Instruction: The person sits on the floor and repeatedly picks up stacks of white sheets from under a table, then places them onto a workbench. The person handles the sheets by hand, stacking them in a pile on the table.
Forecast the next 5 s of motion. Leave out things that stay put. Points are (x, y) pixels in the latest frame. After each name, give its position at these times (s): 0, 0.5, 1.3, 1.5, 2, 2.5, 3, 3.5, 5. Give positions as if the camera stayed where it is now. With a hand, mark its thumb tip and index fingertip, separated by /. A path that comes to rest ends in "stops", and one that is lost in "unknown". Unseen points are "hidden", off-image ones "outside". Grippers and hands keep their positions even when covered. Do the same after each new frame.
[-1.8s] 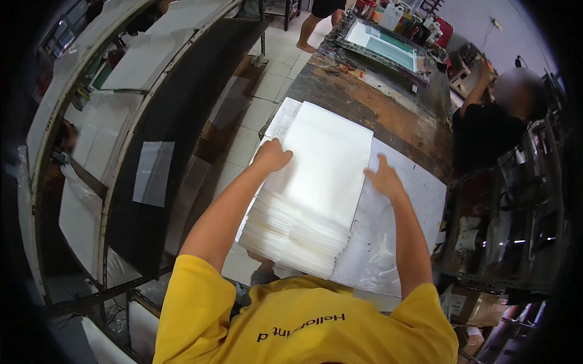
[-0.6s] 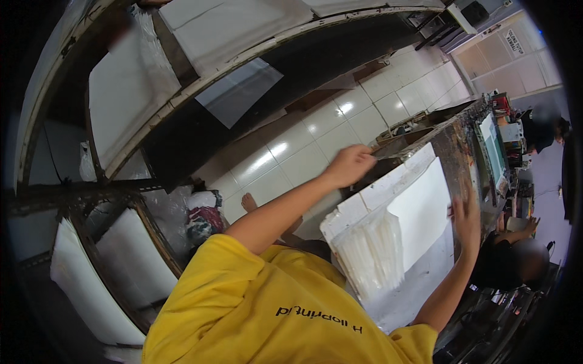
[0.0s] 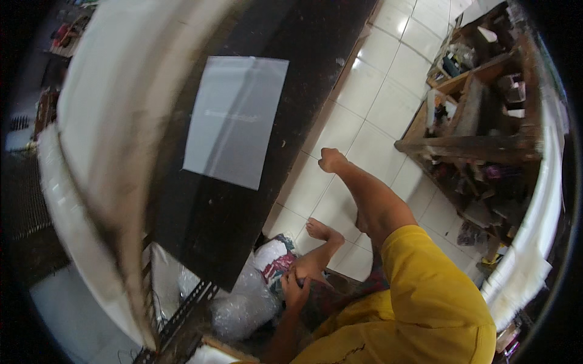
stack of white plastic sheets: hidden hidden (269, 126) (269, 127) (280, 134) (285, 126) (332, 140) (351, 156) (352, 156)
left hand: (308, 276)/(293, 266) (290, 250)/(271, 245) (297, 254)/(278, 255) (297, 255)/(278, 257) (296, 255)/(277, 257) (288, 252)/(275, 251) (337, 150)/(338, 144) (339, 150)/(338, 147) (326, 143)/(307, 128)
right hand: (320, 159)/(324, 156) (294, 103)/(299, 94) (288, 105)/(288, 96) (287, 104)/(286, 94) (290, 98)/(285, 89) (307, 102)/(304, 92) (360, 154)/(359, 150) (376, 177)/(376, 176) (378, 174)/(377, 172)

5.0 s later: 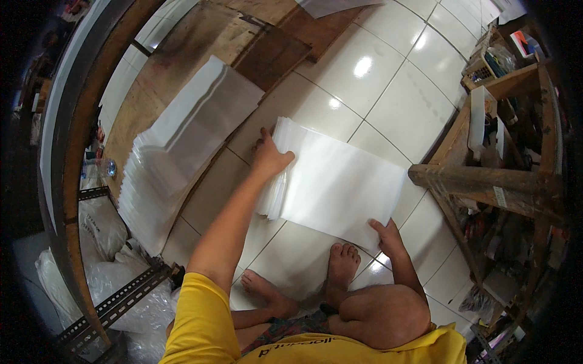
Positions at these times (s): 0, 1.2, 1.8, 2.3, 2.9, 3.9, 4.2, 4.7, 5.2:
stack of white plastic sheets: (333, 184) (327, 151) (335, 151) (312, 142) outside hidden hidden hidden hidden
left hand: (290, 156)/(263, 127) (274, 174)/(263, 164) (275, 172)/(267, 165) (267, 175)/(252, 167) outside/(159, 322) unknown
right hand: (372, 219)/(372, 214) (383, 203)/(385, 197) (379, 196)/(384, 191) (388, 200)/(390, 187) unknown

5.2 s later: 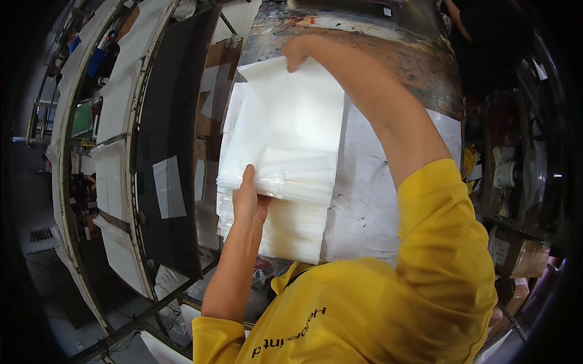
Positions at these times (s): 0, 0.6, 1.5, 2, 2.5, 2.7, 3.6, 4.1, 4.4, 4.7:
stack of white plastic sheets: (287, 132) (286, 132) (278, 122) (267, 125) (267, 123) (268, 123) (265, 124) (265, 127) (193, 185) (189, 189)
left hand: (249, 165)/(254, 167) (248, 170)/(252, 173) (258, 110)/(244, 106) (263, 105)/(253, 100) (263, 105)/(255, 99) (260, 106)/(253, 99) (255, 125)/(249, 121) (259, 127)/(253, 118) (221, 138)/(222, 131) (211, 219)/(215, 219)
right hand: (292, 72)/(291, 63) (288, 78)/(286, 68) (325, 70)/(330, 49) (333, 116)/(345, 94) (334, 113)/(346, 92) (336, 113)/(349, 97) (341, 124)/(352, 124) (344, 125)/(351, 121) (349, 102)/(355, 99) (166, 183)/(173, 179)

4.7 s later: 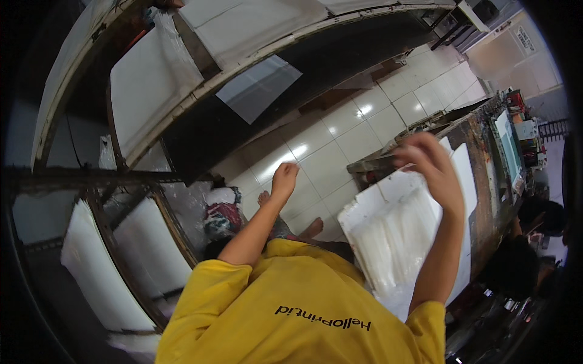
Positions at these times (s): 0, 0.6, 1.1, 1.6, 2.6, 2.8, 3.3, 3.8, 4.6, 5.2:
stack of white plastic sheets: hidden hidden hidden hidden hidden hidden hidden (275, 127) (308, 160) (313, 162)
left hand: (297, 167)/(295, 169) (242, 212)/(236, 205) (240, 190)/(235, 184) (239, 195)/(231, 192) (239, 195)/(230, 192) (240, 195)/(230, 192) (240, 194)/(232, 191) (241, 193)/(234, 190) (296, 154)/(284, 139) (295, 155)/(283, 140)
right hand: (409, 150)/(407, 151) (287, 143)/(293, 143) (288, 108)/(297, 101) (281, 104)/(286, 95) (282, 105)/(285, 98) (282, 105)/(285, 99) (282, 105)/(284, 100) (287, 106)/(290, 102) (326, 178)/(327, 177) (333, 176)/(334, 174)

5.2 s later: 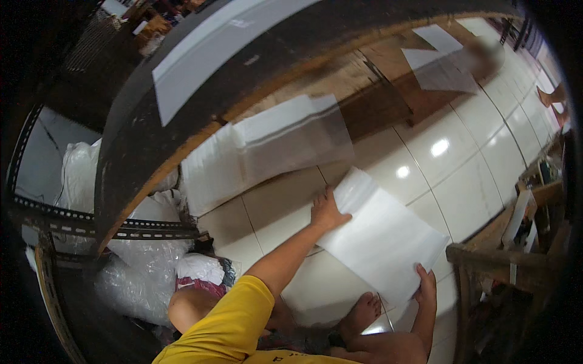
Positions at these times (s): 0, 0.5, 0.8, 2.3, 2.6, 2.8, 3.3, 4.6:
stack of white plastic sheets: (381, 235) (382, 235) (381, 239) (378, 223) (381, 211) (367, 209) (299, 294) hidden
left hand: (347, 218)/(326, 187) (345, 221)/(327, 196) (345, 223)/(329, 202) (337, 233)/(327, 220) (334, 221)/(318, 209) (331, 221)/(317, 212) (291, 276)/(287, 254) unknown
right hand: (417, 266)/(417, 260) (419, 260)/(420, 256) (416, 258)/(416, 257) (406, 266)/(412, 260) (413, 256)/(417, 251) (419, 262)/(426, 251) outside unknown

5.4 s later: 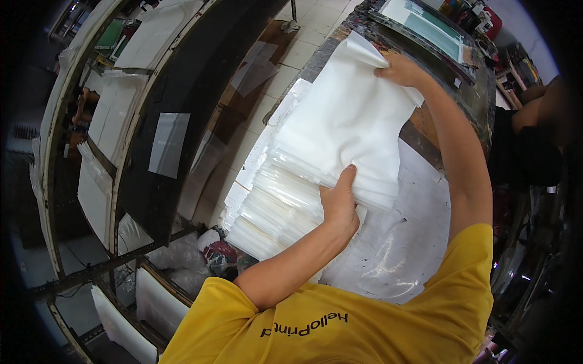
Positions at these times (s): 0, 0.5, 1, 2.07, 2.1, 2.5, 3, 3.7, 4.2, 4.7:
stack of white plastic sheets: (344, 123) (339, 125) (352, 128) (352, 128) (352, 127) (355, 124) (357, 122) (355, 118) (346, 113) (267, 128)
left hand: (354, 165)/(340, 163) (349, 174)/(349, 177) (303, 107)/(285, 97) (313, 118)/(301, 109) (313, 116)/(301, 107) (331, 102)/(319, 87) (338, 86)/(329, 77) (335, 112)/(323, 95) (317, 104)/(305, 86) (212, 230)/(212, 230)
right hand: (376, 73)/(380, 68) (369, 76)/(371, 70) (369, 77)/(369, 70) (389, 91)/(403, 73) (397, 98)/(411, 83) (398, 139)/(408, 118) (408, 127)/(414, 115) (401, 142)/(411, 128) (408, 130)/(412, 109) (186, 164)/(192, 162)

